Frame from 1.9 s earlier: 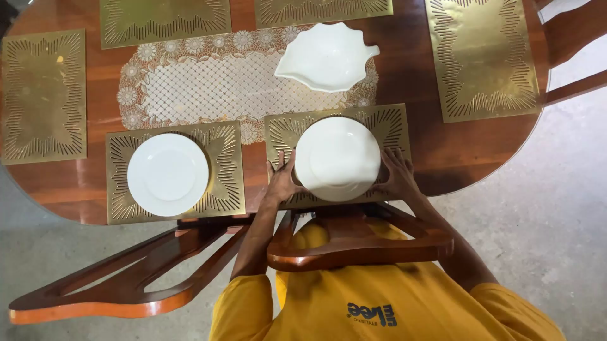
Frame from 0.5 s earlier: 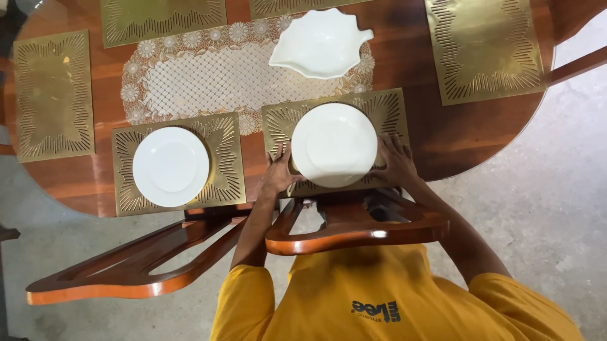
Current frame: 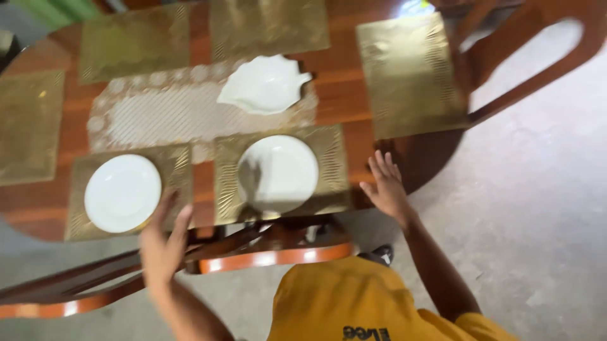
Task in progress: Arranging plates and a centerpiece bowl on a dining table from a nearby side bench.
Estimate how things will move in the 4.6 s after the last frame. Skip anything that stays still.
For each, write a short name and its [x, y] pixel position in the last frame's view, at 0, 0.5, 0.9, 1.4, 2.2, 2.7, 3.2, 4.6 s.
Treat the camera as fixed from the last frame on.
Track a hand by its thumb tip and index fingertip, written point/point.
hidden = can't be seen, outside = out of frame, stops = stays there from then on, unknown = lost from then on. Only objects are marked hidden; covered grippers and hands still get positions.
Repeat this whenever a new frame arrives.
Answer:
left hand: [189, 208]/[172, 192] [489, 207]/[470, 176] [587, 192]/[578, 166] outside outside outside outside outside
right hand: [362, 183]/[371, 157] [522, 200]/[522, 199] outside outside outside outside outside outside

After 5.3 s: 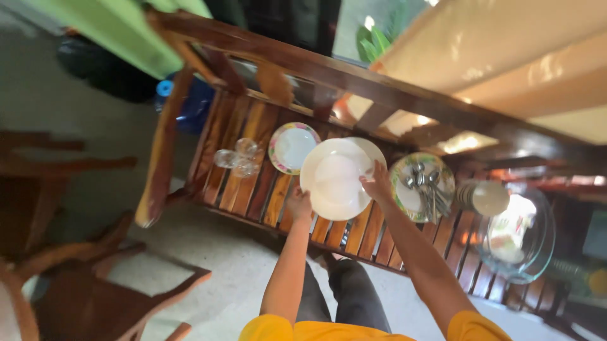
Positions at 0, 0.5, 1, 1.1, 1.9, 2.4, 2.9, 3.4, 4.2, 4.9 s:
white dinner plate: [337, 179] [272, 257] outside outside outside outside outside outside outside outside
left hand: [310, 190]/[307, 185] [229, 285]/[223, 273] outside outside outside outside outside outside outside outside
right hand: [360, 177]/[378, 157] [299, 229]/[297, 199] outside outside outside outside outside outside outside outside

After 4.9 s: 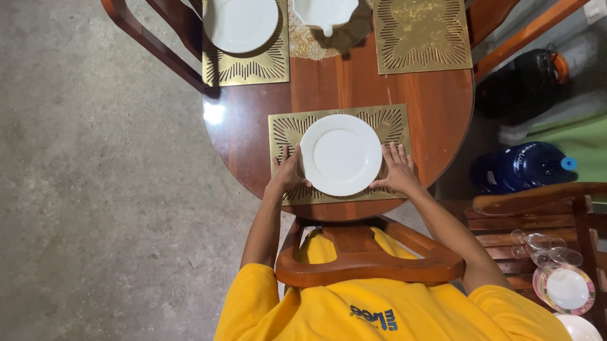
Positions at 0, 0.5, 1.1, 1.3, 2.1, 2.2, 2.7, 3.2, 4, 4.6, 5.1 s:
left hand: [310, 189]/[296, 143] [310, 189]/[296, 143] [311, 190]/[296, 144] [311, 189]/[296, 144] [310, 180]/[297, 155] [307, 175]/[294, 152] [323, 187]/[314, 144] outside/[605, 325] outside outside/[582, 334] [563, 334]/[555, 309]
right hand: [368, 189]/[381, 144] [367, 189]/[381, 144] [369, 189]/[383, 145] [369, 189]/[383, 146] [373, 184]/[387, 143] [377, 176]/[390, 139] [451, 177]/[470, 151] [579, 317]/outside outside outside outside

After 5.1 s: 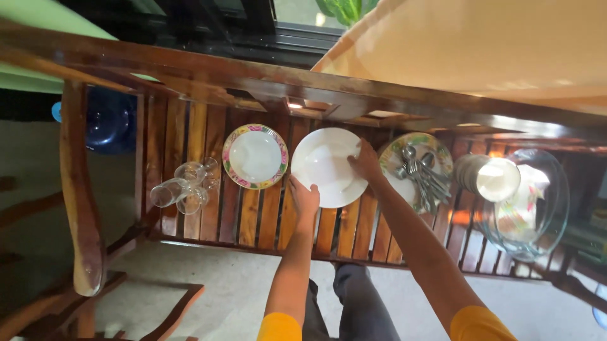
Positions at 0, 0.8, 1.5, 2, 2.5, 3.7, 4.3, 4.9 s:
white dinner plate: [330, 168] [318, 171] outside outside outside outside hidden outside
left hand: [315, 185]/[289, 174] [299, 192]/[272, 179] outside outside outside outside outside outside
right hand: [349, 156]/[359, 140] [340, 146]/[347, 137] outside outside outside outside outside outside

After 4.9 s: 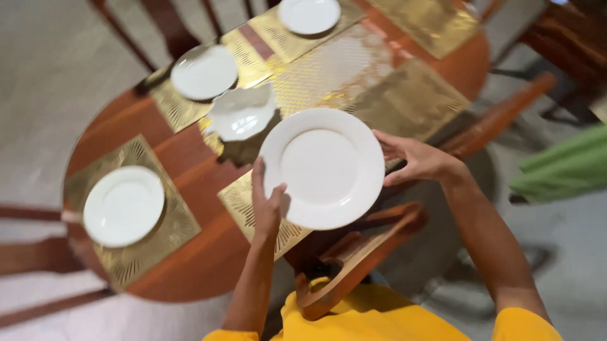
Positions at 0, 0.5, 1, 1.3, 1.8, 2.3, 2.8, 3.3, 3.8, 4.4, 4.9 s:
white dinner plate: [322, 169] [297, 179] [294, 196] [291, 191] stops
left hand: [283, 186]/[256, 157] [281, 201]/[249, 177] [283, 211]/[254, 186] [273, 209]/[252, 181] [276, 209]/[254, 185] [286, 220]/[246, 202] [294, 235]/[247, 209] [294, 233]/[248, 210] stops
right hand: [385, 187]/[369, 130] [330, 161]/[312, 145] [324, 179]/[310, 161] [318, 178]/[305, 160] [320, 178]/[311, 160] [327, 194]/[320, 158] [325, 205]/[316, 164] stops

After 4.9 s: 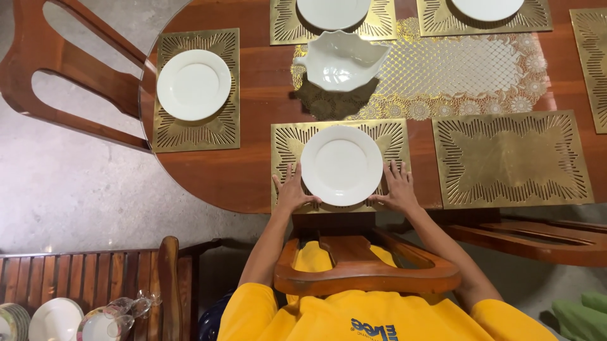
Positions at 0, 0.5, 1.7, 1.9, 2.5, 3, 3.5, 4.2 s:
white leaf-shaped bowl: [341, 61] [341, 61] [341, 61] [341, 61] [350, 53] [345, 48] [344, 49] [341, 61]
left hand: [324, 204]/[297, 160] [324, 205]/[297, 162] [323, 188]/[296, 155] [321, 153]/[298, 126] [330, 90]/[323, 70] [322, 90]/[317, 70] [325, 92]/[314, 66] [328, 188]/[310, 142]
right hand: [366, 199]/[384, 161] [368, 200]/[385, 161] [370, 190]/[390, 155] [369, 147]/[383, 123] [375, 74]/[378, 65] [366, 75]/[373, 64] [364, 76]/[372, 65] [374, 184]/[390, 135]

